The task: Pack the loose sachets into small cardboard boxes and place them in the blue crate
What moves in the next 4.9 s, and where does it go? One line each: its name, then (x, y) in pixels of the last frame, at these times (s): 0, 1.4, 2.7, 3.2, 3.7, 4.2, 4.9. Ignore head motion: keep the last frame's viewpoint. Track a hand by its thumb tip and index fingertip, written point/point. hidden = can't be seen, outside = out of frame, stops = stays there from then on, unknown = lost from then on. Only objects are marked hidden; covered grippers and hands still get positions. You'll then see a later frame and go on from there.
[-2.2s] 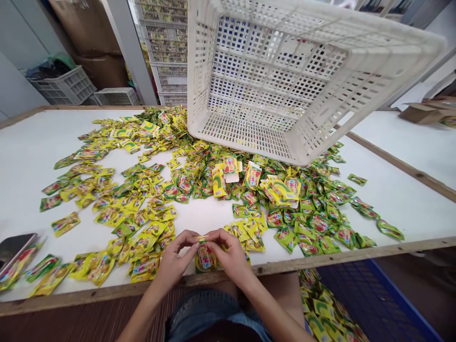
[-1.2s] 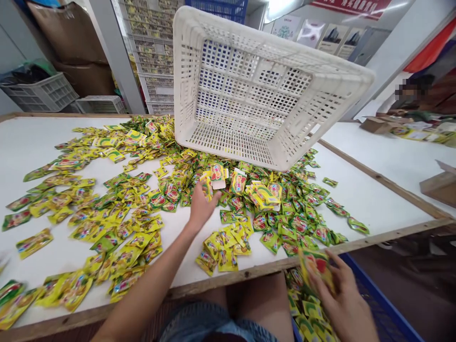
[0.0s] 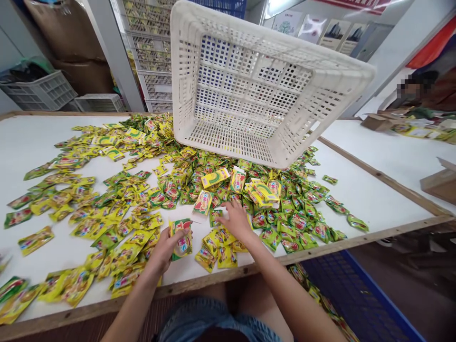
small yellow-green cardboard box: (181, 238) (191, 244) (198, 249) (203, 256) (200, 257) (195, 254) (195, 258)
bunch of yellow and green sachets: (222, 215) (244, 232) (227, 224) (207, 238) (203, 244) hidden hidden
left hand: (190, 227)/(190, 223) (202, 235)/(202, 230) (211, 243)/(212, 244) (219, 250)/(218, 251) (215, 249)/(215, 245) (206, 243)/(203, 234) (194, 244)/(192, 234)
right hand: (221, 215)/(224, 209) (239, 231)/(242, 232) (226, 224)/(227, 214) (214, 233)/(203, 237) (203, 236)/(203, 238) (203, 246)/(205, 232) (203, 238)/(198, 234)

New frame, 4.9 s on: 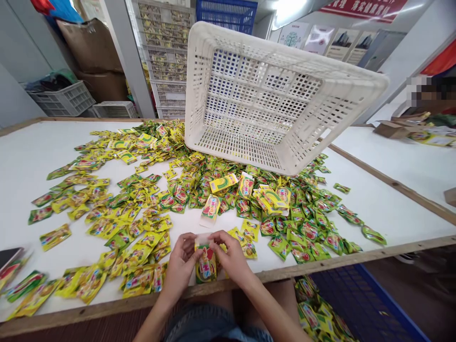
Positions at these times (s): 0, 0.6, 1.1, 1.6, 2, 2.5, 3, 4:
small yellow-green cardboard box: (205, 261) (206, 260) (207, 263) (312, 263) hidden hidden hidden hidden
small yellow-green cardboard box: (211, 208) (211, 208) (211, 208) (212, 205) (206, 207) (187, 248) (193, 255) (196, 262)
bunch of yellow and green sachets: hidden hidden hidden hidden hidden (246, 206) (238, 230) (235, 228)
left hand: (204, 248)/(202, 238) (205, 245)/(206, 242) (202, 253)/(206, 246) (213, 218)/(208, 206) (203, 209)/(197, 206) (193, 234)/(191, 226) (198, 238)/(198, 232) (203, 242)/(200, 247)
right hand: (213, 243)/(208, 238) (210, 242)/(208, 244) (210, 254)/(207, 249) (329, 265)/(328, 255) (298, 245)/(296, 241) (247, 206)/(241, 204) (243, 236)/(239, 237) (236, 228)/(238, 222)

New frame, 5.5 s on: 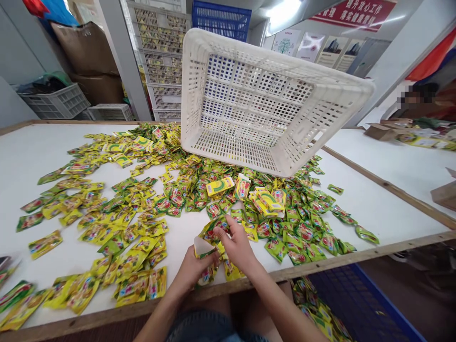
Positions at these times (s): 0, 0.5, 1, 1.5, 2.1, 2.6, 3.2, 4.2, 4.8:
bunch of yellow and green sachets: (214, 229) (206, 242) (207, 245) hidden hidden hidden hidden hidden hidden
left hand: (220, 254)/(217, 254) (215, 257)/(214, 254) (220, 255)/(218, 250) (214, 257)/(211, 245) (202, 255)/(203, 250) (201, 253)/(204, 248) (202, 245)/(203, 246) (203, 255)/(197, 245) (212, 261)/(208, 245)
right hand: (217, 227)/(216, 225) (209, 242)/(207, 242) (212, 241)/(209, 237) (214, 251)/(213, 243) (211, 248)/(205, 248) (207, 250)/(204, 249) (208, 242)/(206, 246) (205, 246)/(200, 251) (217, 264)/(208, 246)

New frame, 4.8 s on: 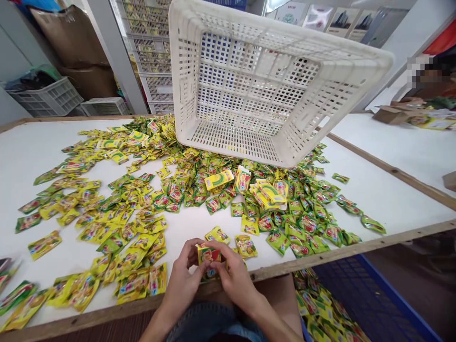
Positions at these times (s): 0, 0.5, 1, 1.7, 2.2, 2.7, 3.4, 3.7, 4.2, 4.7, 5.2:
small yellow-green cardboard box: (209, 260) (352, 302) hidden hidden hidden hidden hidden hidden hidden hidden hidden
small yellow-green cardboard box: (219, 179) (224, 178) (196, 208) (191, 253) (199, 263) (204, 263) (207, 262) (207, 259) (209, 259) (206, 262) (205, 263)
bunch of yellow and green sachets: hidden hidden hidden (214, 201) (232, 221) (226, 230) (210, 243) (210, 240) hidden hidden hidden
left hand: (210, 259)/(205, 243) (226, 189)/(218, 170) (199, 212)/(202, 211) (201, 245)/(201, 237) (214, 248)/(218, 242) (214, 247)/(219, 238) (222, 255)/(219, 251) (223, 253)/(220, 249) (222, 255)/(218, 242) (205, 253)/(203, 241) (202, 251)/(203, 240)
right hand: (216, 262)/(205, 244) (376, 299)/(367, 280) (295, 250)/(286, 244) (211, 208)/(213, 196) (230, 221)/(230, 217) (227, 225)/(227, 228) (218, 243)/(206, 242) (216, 241)/(211, 231) (214, 247)/(210, 247) (217, 248)/(213, 239) (214, 243)/(208, 236)

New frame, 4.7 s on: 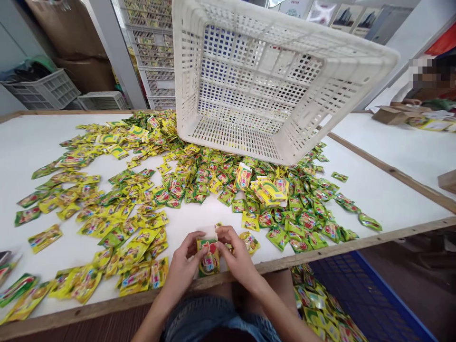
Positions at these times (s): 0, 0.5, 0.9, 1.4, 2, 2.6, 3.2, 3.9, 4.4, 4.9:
small yellow-green cardboard box: (208, 256) (207, 257) (208, 257) (210, 259) (322, 291) hidden hidden hidden hidden hidden
small yellow-green cardboard box: (271, 192) (271, 192) (271, 192) (271, 192) (271, 192) (219, 216) (187, 248) (189, 250) (198, 250) (203, 257)
bunch of yellow and green sachets: hidden hidden hidden hidden hidden hidden (238, 203) (216, 232) (210, 218) (203, 236)
left hand: (207, 248)/(204, 236) (204, 246)/(204, 235) (207, 243)/(208, 240) (205, 252)/(209, 245) (204, 246)/(206, 241) (203, 240)/(204, 223) (194, 242)/(196, 228) (199, 243)/(202, 234) (213, 244)/(211, 250) (220, 253)/(216, 256)
right hand: (218, 243)/(215, 234) (216, 239)/(210, 232) (213, 241)/(210, 242) (216, 249)/(210, 246) (306, 242)/(304, 241) (237, 226)/(230, 219) (239, 208)/(237, 199) (217, 235)/(213, 226) (217, 217)/(214, 213) (212, 232)/(201, 235)

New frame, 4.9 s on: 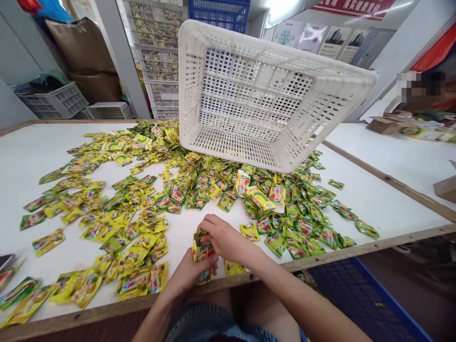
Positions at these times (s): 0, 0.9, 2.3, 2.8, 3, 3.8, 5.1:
small yellow-green cardboard box: (203, 259) (203, 257) (200, 259) (203, 261) (203, 259) (204, 260) (309, 291)
bunch of yellow and green sachets: (203, 239) (206, 248) (200, 249) hidden hidden hidden hidden
left hand: (219, 256)/(216, 260) (214, 258)/(213, 260) (205, 252)/(203, 245) (209, 254)/(208, 247) (207, 252)/(208, 246) (201, 249)/(200, 240) (201, 253)/(204, 248)
right hand: (211, 236)/(202, 238) (208, 249)/(210, 250) (209, 246)/(209, 243) (200, 250)/(201, 253) (205, 248)/(204, 245) (213, 244)/(209, 235) (273, 237)/(271, 238)

